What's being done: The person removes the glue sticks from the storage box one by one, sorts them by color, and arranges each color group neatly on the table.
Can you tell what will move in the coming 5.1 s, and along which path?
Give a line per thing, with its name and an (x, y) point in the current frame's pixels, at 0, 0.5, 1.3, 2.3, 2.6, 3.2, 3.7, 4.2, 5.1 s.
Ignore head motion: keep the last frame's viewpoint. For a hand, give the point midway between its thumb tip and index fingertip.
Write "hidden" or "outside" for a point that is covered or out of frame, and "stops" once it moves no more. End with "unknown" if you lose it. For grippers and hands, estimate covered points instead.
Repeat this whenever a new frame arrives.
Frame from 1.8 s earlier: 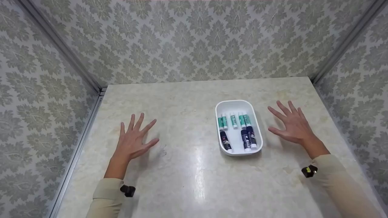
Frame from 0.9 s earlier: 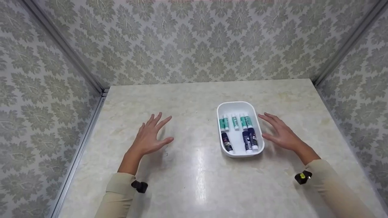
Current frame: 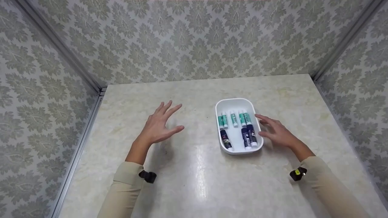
left hand: (179, 115) (192, 108) (219, 105) (236, 105) (237, 106) (242, 109) (245, 112) (241, 114) (239, 116)

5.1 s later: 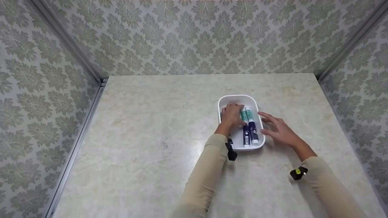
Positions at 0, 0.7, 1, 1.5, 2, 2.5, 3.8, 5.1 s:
green and white glue stick: (244, 115) (245, 115) (245, 113) (246, 107) (244, 100) (229, 98) (195, 100) (189, 111)
left hand: (241, 113) (243, 113) (243, 111) (244, 105) (242, 99) (228, 96) (193, 98) (187, 109)

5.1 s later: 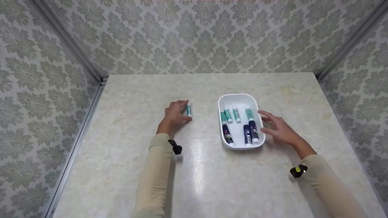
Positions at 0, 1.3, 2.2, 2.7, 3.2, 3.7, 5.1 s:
left hand: (187, 108) (189, 103) (207, 98) (222, 99) (233, 99) (240, 101) (246, 110)

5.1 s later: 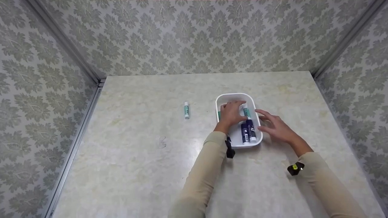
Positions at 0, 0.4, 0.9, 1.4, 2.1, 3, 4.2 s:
green and white glue stick: (247, 112) (247, 113) (247, 113) (247, 113) (245, 113) (246, 108) (231, 99)
left hand: (243, 109) (243, 111) (243, 111) (243, 110) (241, 112) (242, 108) (228, 97)

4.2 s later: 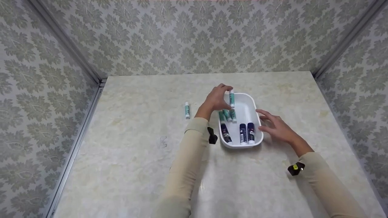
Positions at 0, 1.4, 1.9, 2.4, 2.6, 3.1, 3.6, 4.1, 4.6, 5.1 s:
green and white glue stick: (232, 99) (197, 100) (187, 102) (182, 106) (182, 108) stops
left hand: (229, 97) (194, 98) (184, 101) (179, 105) (179, 106) (179, 109) (180, 109) (179, 109) (181, 106) (188, 101)

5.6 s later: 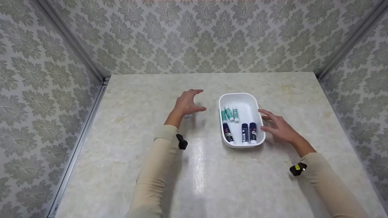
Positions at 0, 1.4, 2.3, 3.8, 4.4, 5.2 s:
green and white glue stick: (236, 113) (236, 113) hidden (251, 113) stops
green and white glue stick: (229, 113) hidden hidden (245, 112) stops
left hand: (201, 98) (242, 101) (248, 109) (247, 107) (248, 110) (247, 111)

